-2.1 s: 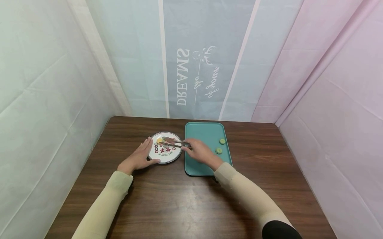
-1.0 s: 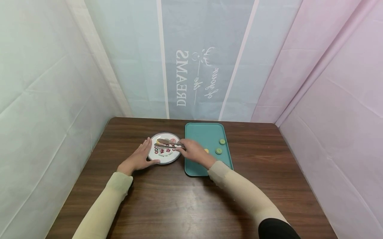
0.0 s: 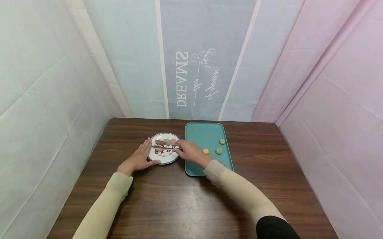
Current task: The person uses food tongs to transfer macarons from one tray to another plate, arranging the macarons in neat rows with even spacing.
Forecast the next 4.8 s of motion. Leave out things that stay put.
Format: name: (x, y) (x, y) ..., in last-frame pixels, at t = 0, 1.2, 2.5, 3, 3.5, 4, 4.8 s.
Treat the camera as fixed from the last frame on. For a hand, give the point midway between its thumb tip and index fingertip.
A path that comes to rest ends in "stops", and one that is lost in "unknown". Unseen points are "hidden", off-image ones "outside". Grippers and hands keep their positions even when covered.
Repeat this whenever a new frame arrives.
metal food tongs: (167, 145) (167, 146) (166, 146) (167, 145) (171, 145) (180, 145) (188, 143)
right hand: (175, 149) (173, 150) (173, 150) (175, 150) (180, 150) (187, 149) (195, 149)

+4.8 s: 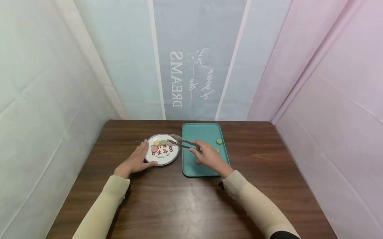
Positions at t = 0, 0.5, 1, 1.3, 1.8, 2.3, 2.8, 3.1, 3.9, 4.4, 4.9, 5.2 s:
metal food tongs: (184, 143) (189, 144) (194, 148) (197, 150) (201, 153) (204, 156) (206, 158) stops
right hand: (192, 148) (197, 150) (202, 154) (204, 156) (208, 158) (213, 161) (216, 163) stops

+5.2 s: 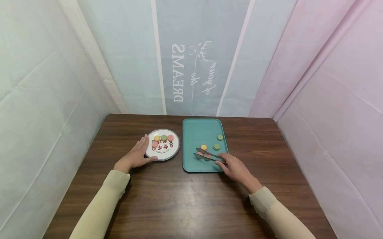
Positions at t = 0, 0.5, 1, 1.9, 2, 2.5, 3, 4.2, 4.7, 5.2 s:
metal food tongs: (209, 156) (209, 154) (207, 153) (205, 151) (205, 151) (203, 150) (201, 148) (196, 146) (194, 145) (191, 144)
pink macaron: (200, 154) (199, 153) (198, 152) (195, 150) (195, 150) (193, 148) (191, 147) (185, 144) (183, 144) (180, 144)
right hand: (219, 162) (219, 160) (217, 159) (215, 157) (214, 157) (213, 156) (210, 155) (203, 151) (202, 151) (199, 149)

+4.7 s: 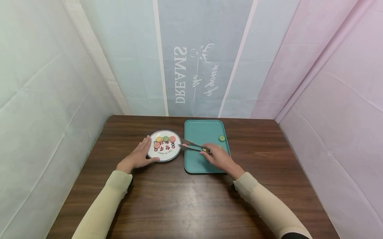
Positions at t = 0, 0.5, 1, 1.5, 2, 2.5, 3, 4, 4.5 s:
metal food tongs: (196, 147) (193, 146) (190, 146) (187, 145) (185, 145) (182, 145) (180, 144) (176, 143) (175, 143)
pink macaron: (185, 145) (182, 145) (180, 144) (177, 144) (174, 144) (172, 144) (170, 143) (166, 143) (165, 144)
right hand: (203, 152) (201, 151) (198, 150) (196, 150) (193, 150) (191, 149) (189, 148) (185, 147) (183, 147)

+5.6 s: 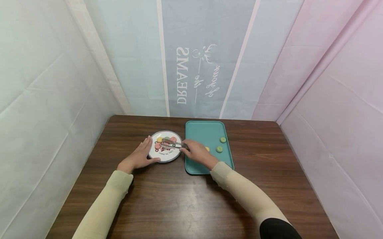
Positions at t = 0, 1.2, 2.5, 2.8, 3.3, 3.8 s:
metal food tongs: (175, 144) (175, 144) (186, 141) (189, 140) (197, 140) (203, 141)
right hand: (183, 149) (183, 149) (193, 146) (197, 145) (205, 145) (212, 147)

